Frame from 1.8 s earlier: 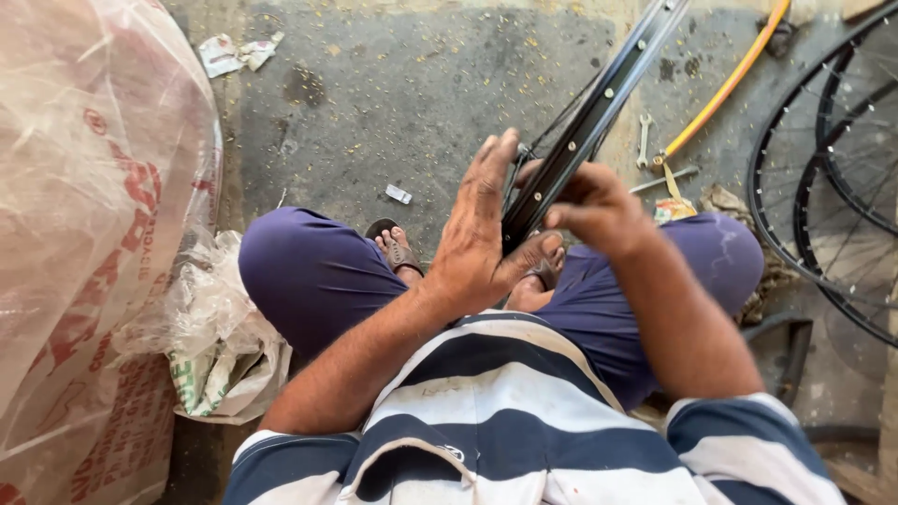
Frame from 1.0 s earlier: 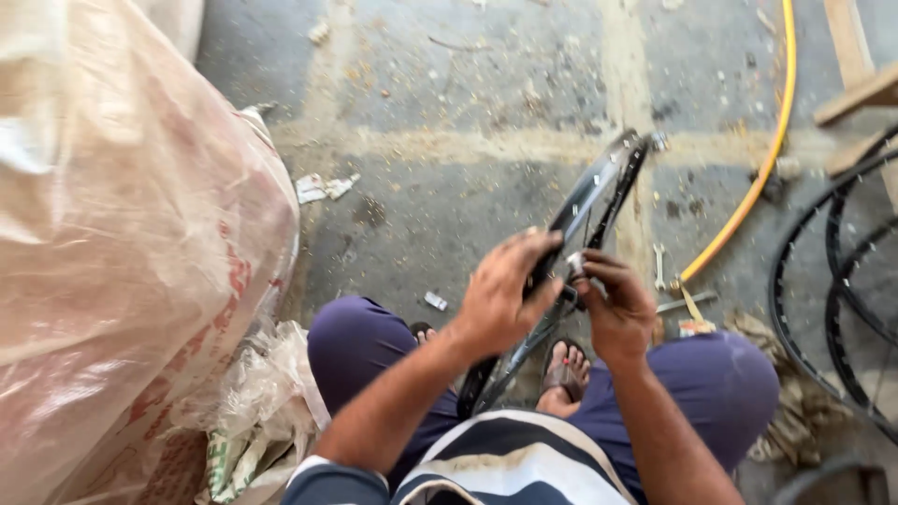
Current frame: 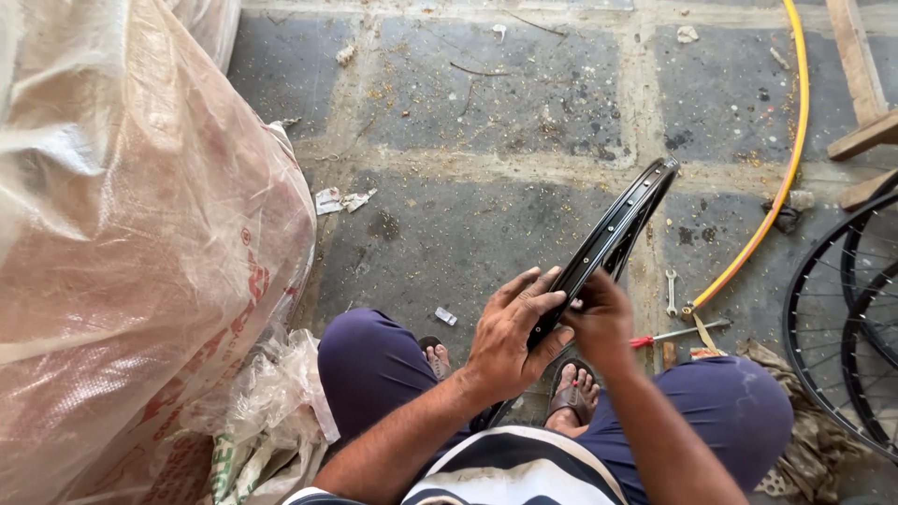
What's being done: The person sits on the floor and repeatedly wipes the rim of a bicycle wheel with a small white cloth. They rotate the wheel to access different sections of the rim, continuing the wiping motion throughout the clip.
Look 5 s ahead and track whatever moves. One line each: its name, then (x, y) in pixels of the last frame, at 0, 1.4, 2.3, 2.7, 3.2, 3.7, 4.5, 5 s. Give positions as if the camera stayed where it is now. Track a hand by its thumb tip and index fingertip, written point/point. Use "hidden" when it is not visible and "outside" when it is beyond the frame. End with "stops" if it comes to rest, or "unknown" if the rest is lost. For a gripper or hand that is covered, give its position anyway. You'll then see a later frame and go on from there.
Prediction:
right hand: (556, 303)/(566, 277) (580, 313)/(586, 296) (581, 317)/(588, 298) (576, 301)/(592, 284) (551, 315)/(542, 290) (580, 315)/(582, 291) (556, 297)/(558, 270) (561, 299)/(583, 302)

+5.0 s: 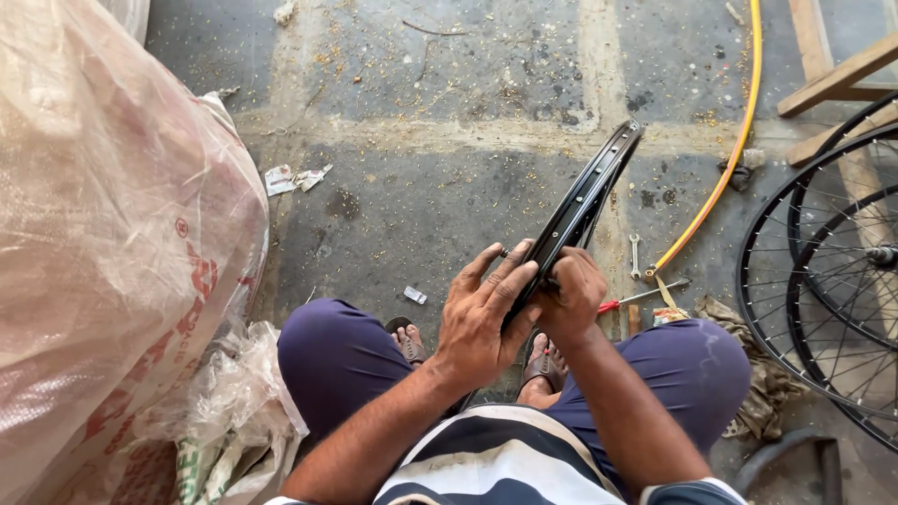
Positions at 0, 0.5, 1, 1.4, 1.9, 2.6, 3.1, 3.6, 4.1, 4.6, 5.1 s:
black spoked bicycle wheel: (556, 264) (558, 266) (542, 276) (558, 267) (559, 271) (550, 264) (552, 263) (556, 268) (559, 265) (557, 266) (525, 264)
small round silver spoke key: hidden hidden hidden hidden hidden (526, 301) (529, 301) (531, 301) (542, 298) (532, 302) (552, 283)
left hand: (536, 308)/(529, 265) (539, 316)/(534, 278) (558, 249)/(560, 192) (521, 330)/(522, 293) (534, 334)/(529, 295) (520, 324)/(513, 290) (519, 324)/(514, 289) (529, 331)/(523, 295) (537, 329)/(529, 292) (523, 328)/(504, 289) (495, 265)/(504, 242)
right hand: (526, 278)/(548, 279) (534, 299)/(527, 265) (538, 286)/(558, 256) (534, 282)/(516, 276) (509, 299)/(512, 281) (532, 304)/(528, 283) (547, 292)/(543, 280) (530, 312)/(513, 289) (547, 310)/(547, 287) (534, 308)/(515, 283) (535, 282)/(540, 259)

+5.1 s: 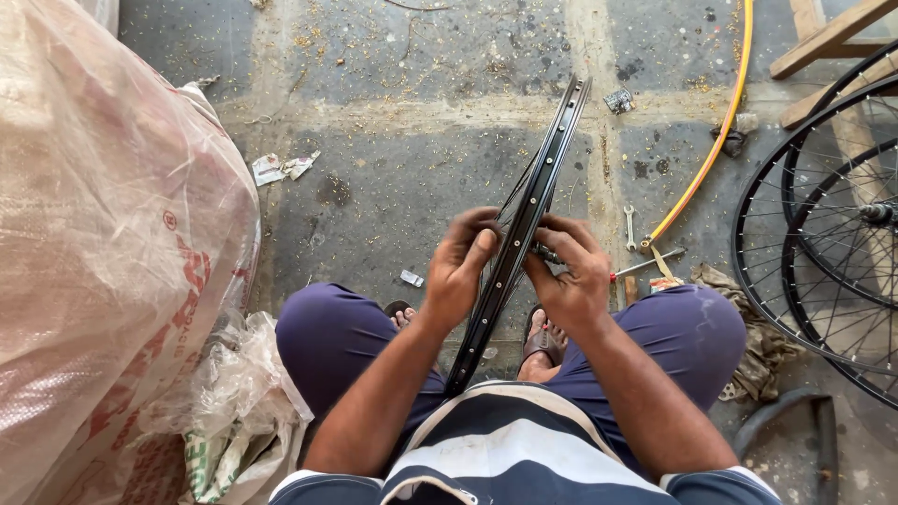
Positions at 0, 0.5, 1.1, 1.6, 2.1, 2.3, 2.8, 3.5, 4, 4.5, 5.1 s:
small round silver spoke key: (547, 252) (564, 267) (557, 261) (565, 261) (560, 257) (562, 258) (568, 257) (569, 254) (557, 260) hidden hidden
left hand: (489, 237)/(497, 215) (525, 234)/(553, 244) (520, 239)/(546, 241) (522, 237)/(548, 246) (509, 254)/(535, 242) (522, 242)/(546, 248) (518, 241)/(545, 243) (514, 246)/(540, 244) (510, 248)/(526, 240) (514, 246)/(540, 245) (535, 205)/(528, 153)
right hand: (530, 253)/(534, 229) (536, 272)/(526, 223) (531, 273)/(524, 231) (539, 276)/(532, 226) (520, 265)/(526, 239) (537, 275)/(525, 230) (531, 269)/(528, 224) (535, 273)/(528, 229) (525, 255)/(547, 249) (537, 265)/(546, 244) (535, 237)/(534, 221)

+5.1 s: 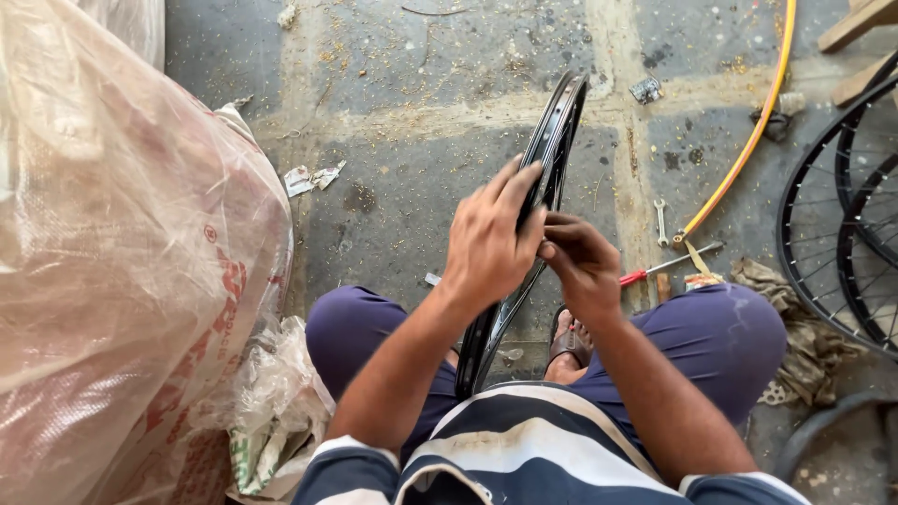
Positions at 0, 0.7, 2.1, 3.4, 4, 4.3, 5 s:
black spoked bicycle wheel: (522, 236) (533, 231) (519, 211) (514, 223) (507, 222) (506, 235) (525, 236)
small round silver spoke key: hidden (435, 242) hidden (527, 241) (524, 235) (617, 198) (619, 205)
left hand: (542, 209)/(532, 157) (526, 275)/(519, 234) (421, 253)/(429, 244) (519, 261)/(526, 217) (490, 267)/(451, 202) (474, 266)/(457, 237) (485, 279)/(474, 261)
right hand: (546, 240)/(546, 224) (529, 240)/(528, 232) (559, 246)/(554, 231) (541, 246)/(530, 229) (520, 257)/(533, 240) (632, 205)/(632, 196) (633, 214)/(633, 205)

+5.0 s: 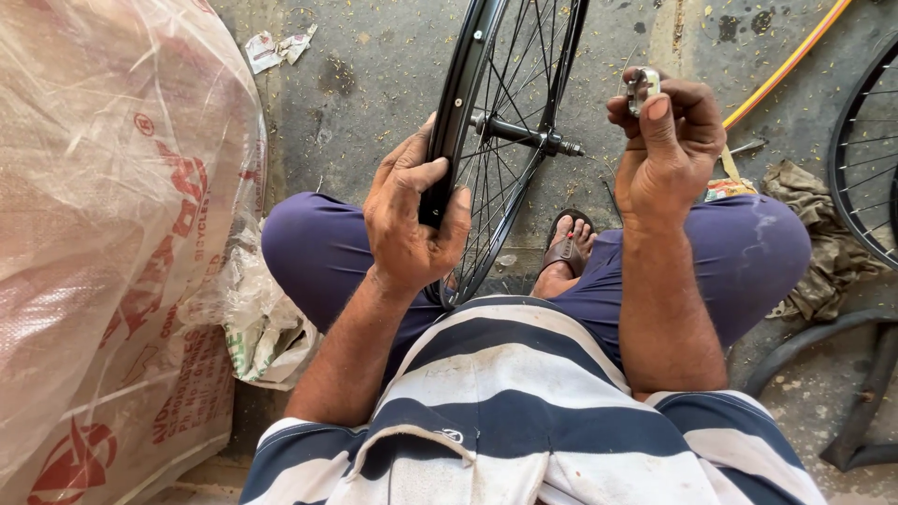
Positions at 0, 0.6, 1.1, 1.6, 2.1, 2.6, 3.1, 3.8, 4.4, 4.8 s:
black spoked bicycle wheel: (512, 133) (509, 128) (487, 82) (512, 93) (509, 112) (519, 102) (517, 108) (516, 99) (509, 135) (509, 138)
small round silver spoke key: (643, 91) (585, 103) (519, 130) (501, 149) (513, 133) (505, 136) (523, 136) (495, 127) (475, 140) (477, 157)
left hand: (458, 188)/(444, 167) (449, 182)/(435, 162) (394, 121)/(374, 102) (420, 157)/(399, 137) (447, 160)/(429, 134) (434, 159)/(412, 131) (444, 167)/(426, 136) (461, 170)/(443, 140) (467, 176)/(454, 149) (471, 176)/(459, 152)
right hand: (660, 104)/(663, 90) (581, 127)/(592, 112) (510, 162)/(526, 139) (489, 182)/(503, 152) (497, 160)/(513, 134) (491, 169)/(513, 135) (507, 162)/(528, 142) (492, 165)/(502, 140) (467, 158)/(466, 133) (475, 161)/(477, 135)

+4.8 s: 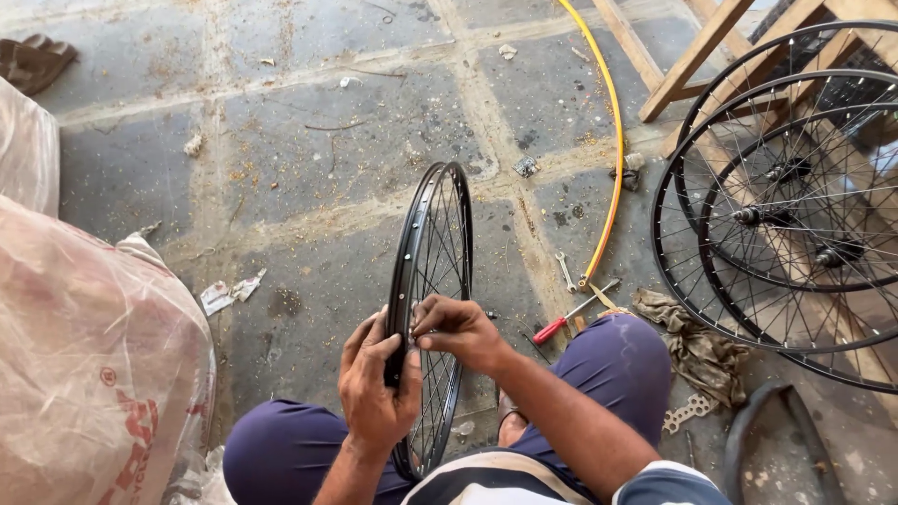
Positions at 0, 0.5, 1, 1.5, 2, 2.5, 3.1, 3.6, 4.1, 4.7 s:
black spoked bicycle wheel: (431, 320) (438, 318) (439, 308) (444, 310) (432, 306) (438, 310) (454, 314) (454, 316) (451, 317) (440, 315)
small round silver spoke key: (413, 338) (443, 342) hidden hidden hidden hidden hidden hidden hidden hidden
left hand: (410, 351)/(399, 336) (436, 361)/(393, 324) (456, 366)/(389, 313) (460, 366)/(397, 314) (459, 365)/(395, 312) (455, 365)/(402, 312) (458, 368)/(407, 314) (457, 370)/(405, 315) (458, 372)/(403, 319) (459, 368)/(403, 310)
right hand: (412, 341)/(409, 323) (429, 349)/(425, 312) (438, 352)/(431, 331) (442, 324)/(438, 309) (444, 368)/(452, 336) (445, 362)/(424, 332) (429, 343)/(428, 319) (434, 362)/(442, 342) (428, 370)/(422, 335) (442, 359)/(451, 333)

